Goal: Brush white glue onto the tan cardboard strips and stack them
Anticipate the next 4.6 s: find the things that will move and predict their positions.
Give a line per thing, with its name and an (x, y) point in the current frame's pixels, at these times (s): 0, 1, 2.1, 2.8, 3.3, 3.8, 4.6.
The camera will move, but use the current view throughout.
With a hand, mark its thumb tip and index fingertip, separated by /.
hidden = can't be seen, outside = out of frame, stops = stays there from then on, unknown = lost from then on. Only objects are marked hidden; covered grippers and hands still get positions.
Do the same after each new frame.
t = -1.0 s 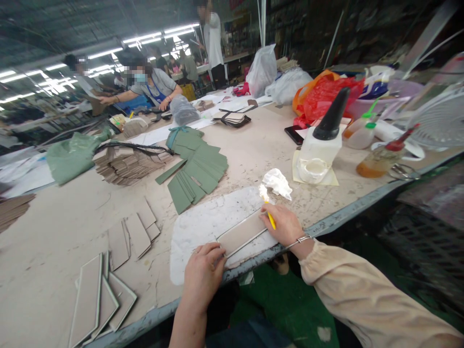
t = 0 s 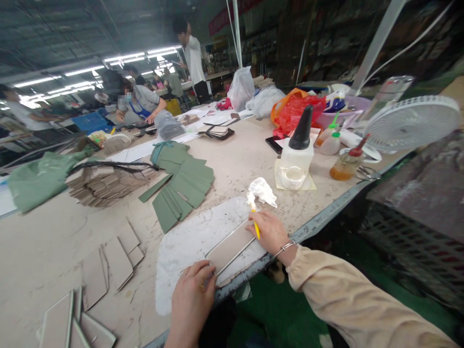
yellow-handled glue brush: (255, 220) (254, 233) (237, 244) (248, 241) (259, 223) (251, 228) (238, 237)
tan cardboard strip: (230, 247) (222, 253) (210, 259) (194, 306) (220, 290) (226, 269) (212, 266)
crumpled white tissue: (262, 191) (262, 191) (262, 191) (262, 191) (262, 191) (262, 191) (236, 213)
left hand: (211, 276)/(216, 271) (218, 271)/(218, 261) (230, 274)/(227, 253) (227, 278)/(229, 265) (227, 275)/(228, 266) (226, 271)/(227, 267) (222, 267)/(226, 259)
right hand: (249, 226)/(249, 222) (248, 249)/(251, 237) (231, 262)/(233, 251) (243, 253)/(242, 245) (252, 237)/(251, 227) unknown

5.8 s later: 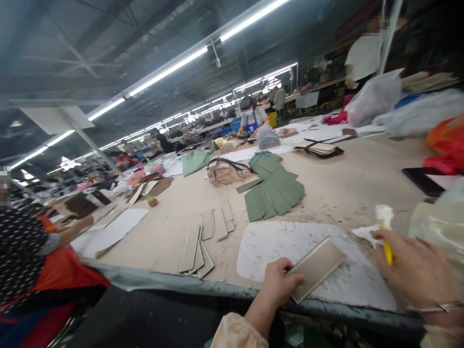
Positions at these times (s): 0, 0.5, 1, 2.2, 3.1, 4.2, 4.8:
yellow-handled glue brush: (386, 240) (391, 235) (394, 234) (449, 237) (407, 244) (342, 264) (314, 267)
tan cardboard strip: (316, 269) (235, 239) (199, 247) stops
dark-edged rectangular backing panel: (319, 276) (239, 242) (203, 250) (209, 249) (209, 249) hidden hidden
dark-edged rectangular backing panel: hidden hidden hidden hidden (256, 199) (309, 274) (308, 273)
crumpled white tissue: (368, 234) (368, 234) (368, 234) (387, 233) stops
left hand: (300, 278)/(294, 276) (230, 247)/(226, 253) (191, 245)/(191, 243) (379, 226)/(369, 209) (244, 208)/(243, 210) (276, 260)/(275, 266) (275, 262)/(274, 267)
right hand: (376, 247)/(372, 238) (377, 239)/(378, 233) (389, 238)/(381, 231) (413, 240)/(429, 237) (389, 245)/(381, 233) (337, 263)/(331, 261) (310, 267)/(305, 269)

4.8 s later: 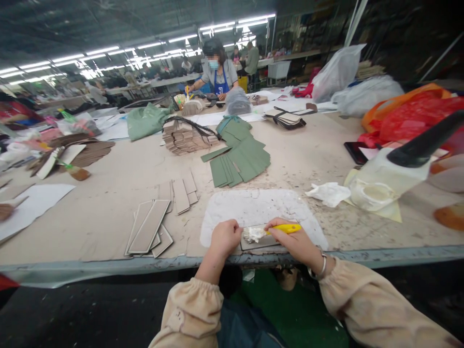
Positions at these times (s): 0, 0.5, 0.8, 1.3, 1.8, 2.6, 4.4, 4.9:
yellow-handled glue brush: (276, 230) (307, 224) (326, 220) (280, 230) (298, 228) (323, 223) (331, 207) (331, 208)
left hand: (239, 229)/(238, 233) (238, 229)/(238, 234) (239, 229)/(238, 234) (240, 229)/(238, 235) (239, 230)/(238, 236) (240, 230)/(238, 236) (190, 202)/(181, 202) (166, 204)/(169, 208)
right hand: (272, 230)/(267, 233) (303, 224)/(297, 226) (321, 218)/(317, 221) (276, 231)/(271, 234) (290, 228)/(285, 231) (317, 223)/(313, 226) (328, 203)/(318, 201) (325, 207)/(317, 200)

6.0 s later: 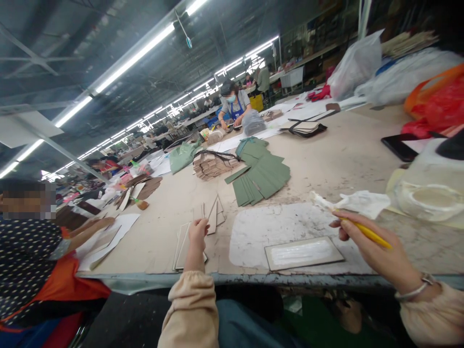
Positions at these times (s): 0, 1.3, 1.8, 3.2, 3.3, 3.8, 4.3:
yellow-handled glue brush: (351, 222) (341, 230) (340, 232) (335, 233) stops
tan cardboard strip: (212, 214) (298, 252) stops
left hand: (207, 219)/(207, 220) (262, 253)/(261, 257) (269, 263)/(264, 261) stops
right hand: (344, 225)/(336, 214) (324, 236)/(334, 232) (325, 238)/(332, 235) (325, 239)/(327, 237) stops

